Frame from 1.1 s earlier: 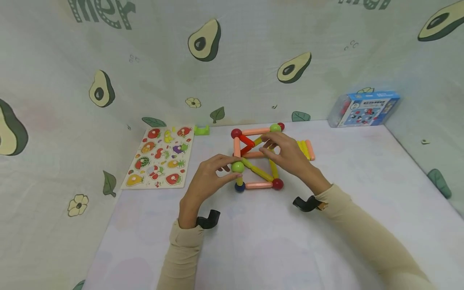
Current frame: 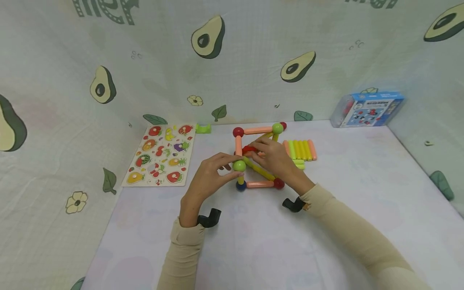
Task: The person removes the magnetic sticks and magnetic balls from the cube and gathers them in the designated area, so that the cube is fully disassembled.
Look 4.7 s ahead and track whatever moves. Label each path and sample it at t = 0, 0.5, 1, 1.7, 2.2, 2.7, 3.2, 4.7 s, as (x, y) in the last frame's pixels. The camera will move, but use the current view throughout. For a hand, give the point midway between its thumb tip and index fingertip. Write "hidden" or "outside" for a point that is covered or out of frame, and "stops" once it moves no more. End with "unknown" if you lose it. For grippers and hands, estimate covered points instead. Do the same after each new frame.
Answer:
short red magnetic stick: (249, 149) (274, 154) (294, 162) (298, 171) stops
green magnetic ball: (239, 166) (239, 166) (239, 166) (239, 166) (239, 166) (239, 166) (242, 166) (249, 163)
right hand: (252, 150) (278, 157) (300, 166) (303, 174) (304, 174) (285, 172) (250, 168) (249, 161)

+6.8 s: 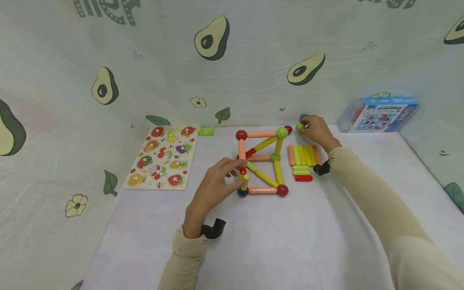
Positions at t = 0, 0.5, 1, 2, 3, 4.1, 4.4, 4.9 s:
long yellow magnetic stick: (245, 184) (245, 184) (245, 184) (245, 186) (249, 191) (300, 169) (331, 150) (329, 154)
left hand: (247, 174) (247, 174) (247, 174) (245, 171) (234, 133) (242, 134) stops
right hand: (303, 127) (304, 124) (290, 138) (246, 189) (250, 198) (312, 173) (342, 155) (336, 157)

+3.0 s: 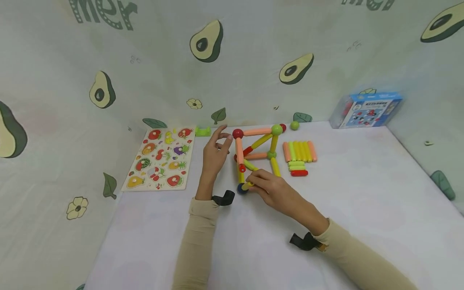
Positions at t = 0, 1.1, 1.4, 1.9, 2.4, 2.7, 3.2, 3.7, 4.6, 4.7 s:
long yellow magnetic stick: (248, 185) (296, 162) (323, 144) (322, 148) (316, 148) stops
long pink magnetic stick: (240, 150) (240, 150) (240, 150) (240, 150) (240, 150) (240, 150) (242, 151) (250, 149) (300, 140) (310, 139)
right hand: (248, 192) (307, 166) (334, 148) (329, 151) (320, 156) (280, 159) (247, 157) (254, 151) (309, 144) (319, 143)

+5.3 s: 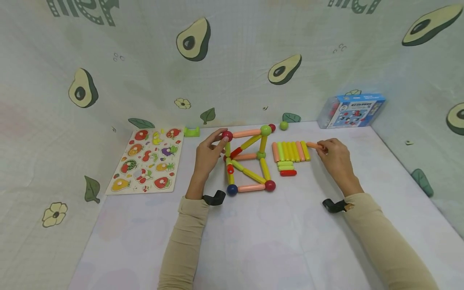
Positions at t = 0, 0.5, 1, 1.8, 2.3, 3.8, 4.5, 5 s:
short red magnetic stick: (231, 169) (231, 169) (231, 169) (234, 169) (253, 162) (288, 178) stops
long light green magnetic stick: hidden hidden hidden hidden (245, 178) (245, 178) (243, 177) (246, 168)
right hand: (323, 147) (318, 156) (267, 167) (232, 172) (253, 164) (292, 180) (246, 181) (252, 174)

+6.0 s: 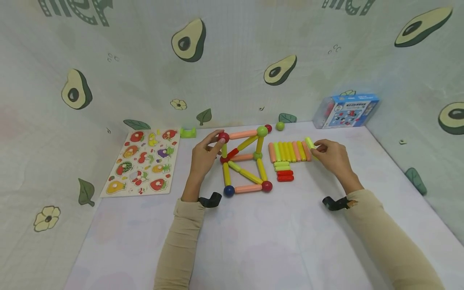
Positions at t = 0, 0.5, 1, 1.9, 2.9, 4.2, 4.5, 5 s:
green magnetic ball: (262, 131) (262, 131) (262, 131) (262, 130) (283, 124) (290, 123) (292, 123) (296, 123)
right hand: (317, 148) (317, 151) (291, 143) (260, 134) (283, 121) (292, 118) (271, 118) (252, 136)

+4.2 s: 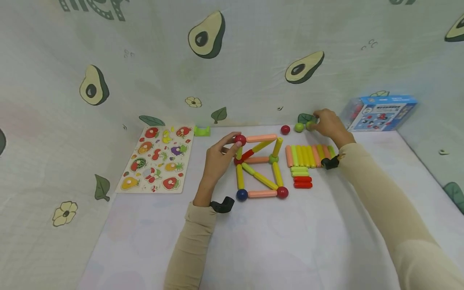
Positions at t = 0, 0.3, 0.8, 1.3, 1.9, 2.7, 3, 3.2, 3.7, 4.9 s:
long pink magnetic stick: (261, 138) (261, 138) (260, 138) (276, 141) (325, 147) (343, 157) stops
long yellow magnetic stick: (278, 147) (278, 147) (278, 147) (278, 147) (278, 147) (278, 147) (278, 147) (278, 147) (277, 148) (277, 159)
magnetic stick and ball cube frame: (259, 173) (259, 173) (259, 173) (259, 173) (259, 173) (259, 173) (259, 173) (259, 173) (259, 173) (247, 182)
right hand: (313, 120) (291, 120) (270, 140) (285, 140) (336, 146) (351, 162) (345, 163) (325, 155) (280, 144) (282, 158)

